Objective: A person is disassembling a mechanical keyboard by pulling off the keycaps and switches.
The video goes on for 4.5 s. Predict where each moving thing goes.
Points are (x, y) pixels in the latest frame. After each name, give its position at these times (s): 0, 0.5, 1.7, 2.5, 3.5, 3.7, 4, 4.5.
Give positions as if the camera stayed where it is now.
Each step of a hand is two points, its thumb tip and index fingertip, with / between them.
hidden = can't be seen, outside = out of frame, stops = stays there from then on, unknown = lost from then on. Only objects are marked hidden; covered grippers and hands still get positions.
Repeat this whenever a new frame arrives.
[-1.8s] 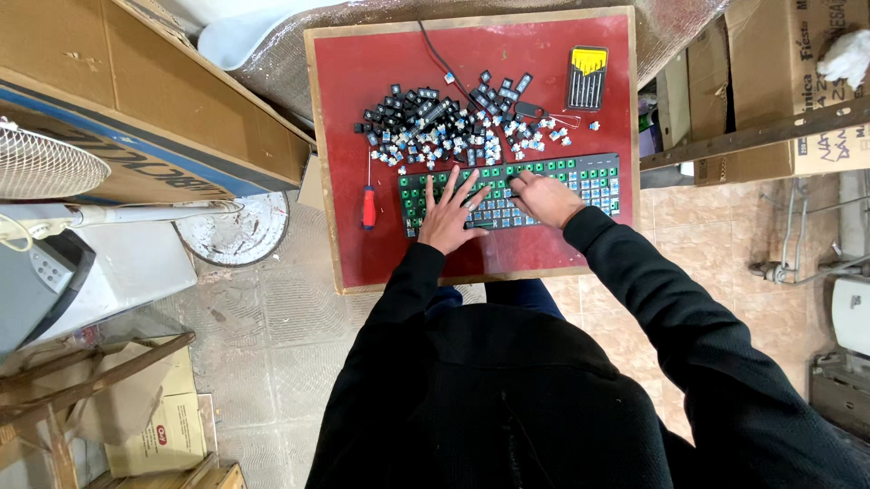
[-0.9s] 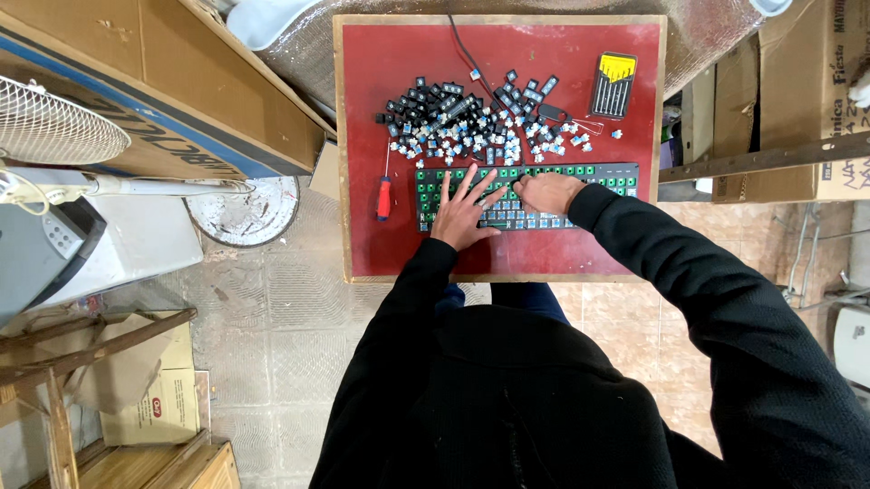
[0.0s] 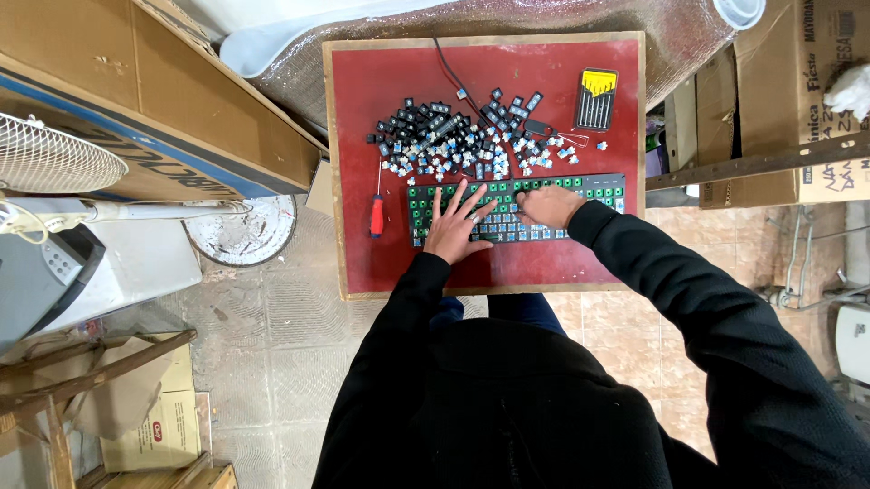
right hand: (519, 219)/(526, 206) (515, 216)/(523, 215) (512, 216)/(518, 204) (515, 212)/(520, 204) (523, 207)/(519, 202) (521, 208)/(516, 204) (520, 205)/(525, 202) (527, 170)/(534, 159)

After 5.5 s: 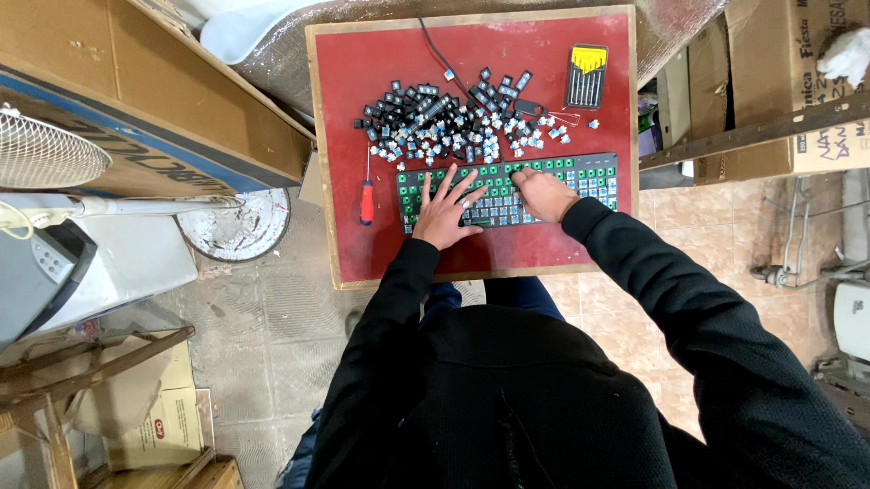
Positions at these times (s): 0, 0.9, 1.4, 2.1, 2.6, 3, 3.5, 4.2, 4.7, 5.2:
small metal switch puller: (514, 182) (539, 169) (525, 186) (521, 190) (524, 189) stops
left hand: (482, 229)/(489, 186) (482, 230)/(489, 187) (481, 229)/(488, 188) (479, 227)/(486, 186) (490, 219)/(490, 188) (507, 222)/(514, 178) (505, 226)/(515, 179) unknown
right hand: (517, 197)/(518, 186) (531, 173)/(534, 158) (524, 201)/(525, 188) (531, 209)/(526, 191) (534, 198)/(536, 186) (522, 199)/(528, 186) stops

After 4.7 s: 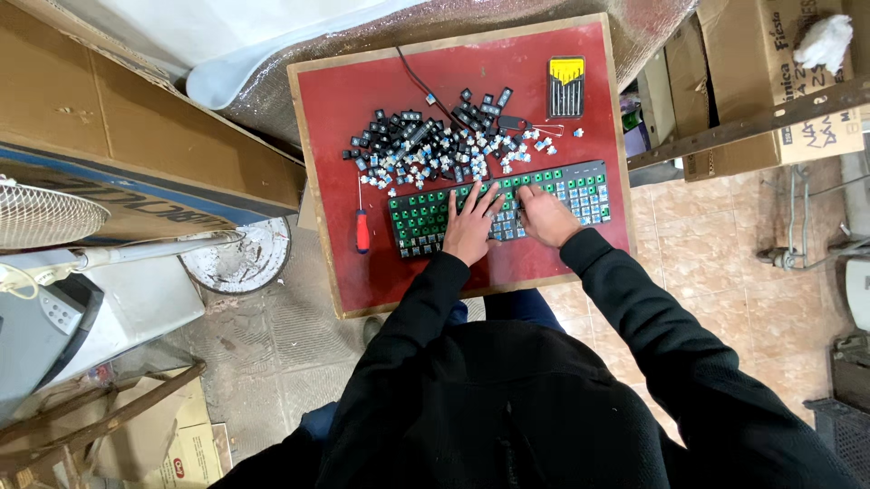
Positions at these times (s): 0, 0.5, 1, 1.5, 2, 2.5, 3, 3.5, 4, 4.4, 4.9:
right hand: (523, 213)/(521, 200) (519, 215)/(521, 202) (521, 205)/(517, 195) (526, 205)/(517, 189) (563, 173)/(556, 157) (529, 168)/(535, 150) (526, 213)/(528, 196) (531, 203)/(527, 195) (530, 214)/(537, 200) stops

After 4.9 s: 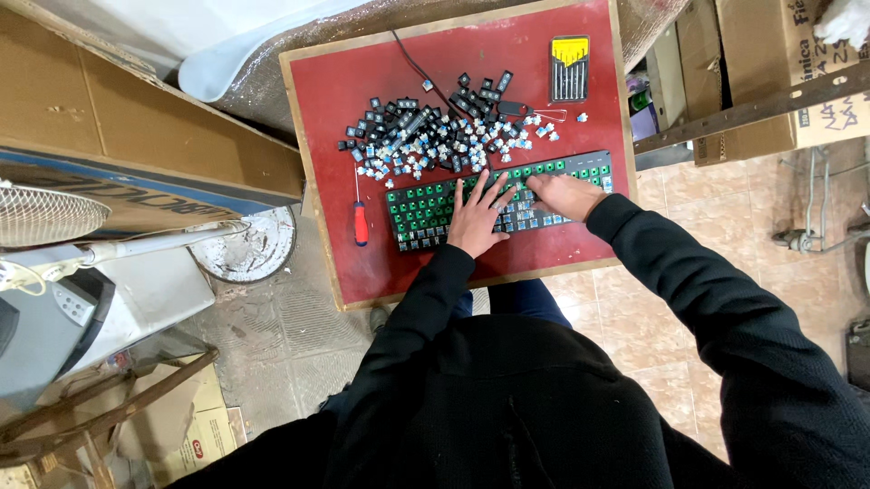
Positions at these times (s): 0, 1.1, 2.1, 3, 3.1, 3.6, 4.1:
small metal switch puller: (527, 186) (586, 157) (546, 191) (535, 186) (536, 184) (552, 186) (559, 187)
left hand: (509, 232)/(519, 185) (517, 229)/(519, 186) (530, 193)/(521, 164) unknown
right hand: (532, 206)/(534, 190) (573, 164)/(568, 145) (547, 204)/(547, 188) (543, 202)/(542, 189) (542, 203)/(543, 189) (555, 197)/(557, 185) (556, 200)/(562, 185)

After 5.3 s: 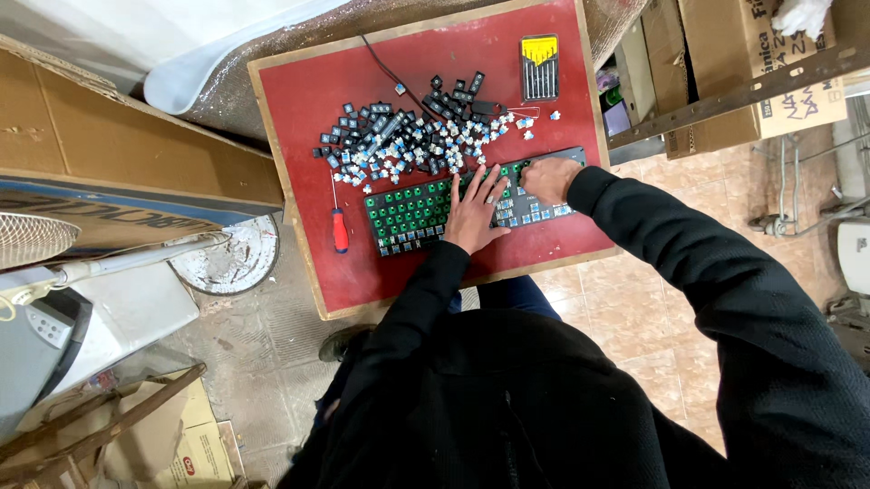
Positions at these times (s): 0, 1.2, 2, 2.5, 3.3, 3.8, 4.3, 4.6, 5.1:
small metal switch puller: (522, 178) (552, 183) (539, 170) (538, 164) (538, 166) (540, 168) (543, 172) (539, 170) (543, 163)
left hand: (508, 227)/(507, 176) (500, 155)/(497, 147) (519, 224)/(512, 173) stops
right hand: (536, 185)/(536, 188) (547, 194)/(552, 177) (545, 178)/(547, 167) (539, 178)/(547, 170) (543, 177)/(545, 168) (549, 176)/(547, 173) (552, 178)/(552, 172) (552, 173)/(553, 170) (546, 178)/(551, 172)

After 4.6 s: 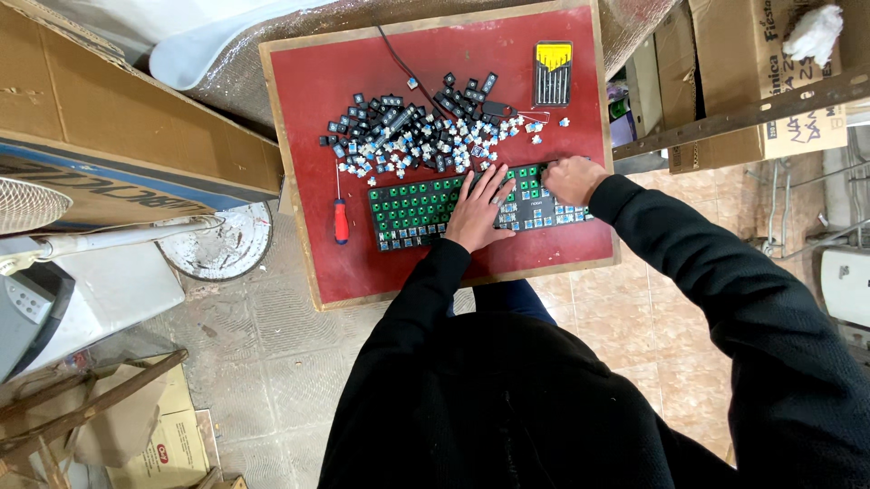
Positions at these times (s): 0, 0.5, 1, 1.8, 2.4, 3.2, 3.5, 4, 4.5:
small metal switch puller: (542, 177) (547, 170) (544, 176) (544, 174) (545, 179) (534, 193) (527, 193) (530, 192) (524, 181)
right hand: (555, 181)/(556, 178) (549, 185)/(554, 179) (557, 182)/(551, 175) (550, 188)/(549, 179) (555, 194)/(551, 183) (535, 208)/(542, 197) (536, 204)/(535, 195) (536, 207)/(538, 194) (529, 196)/(535, 190)

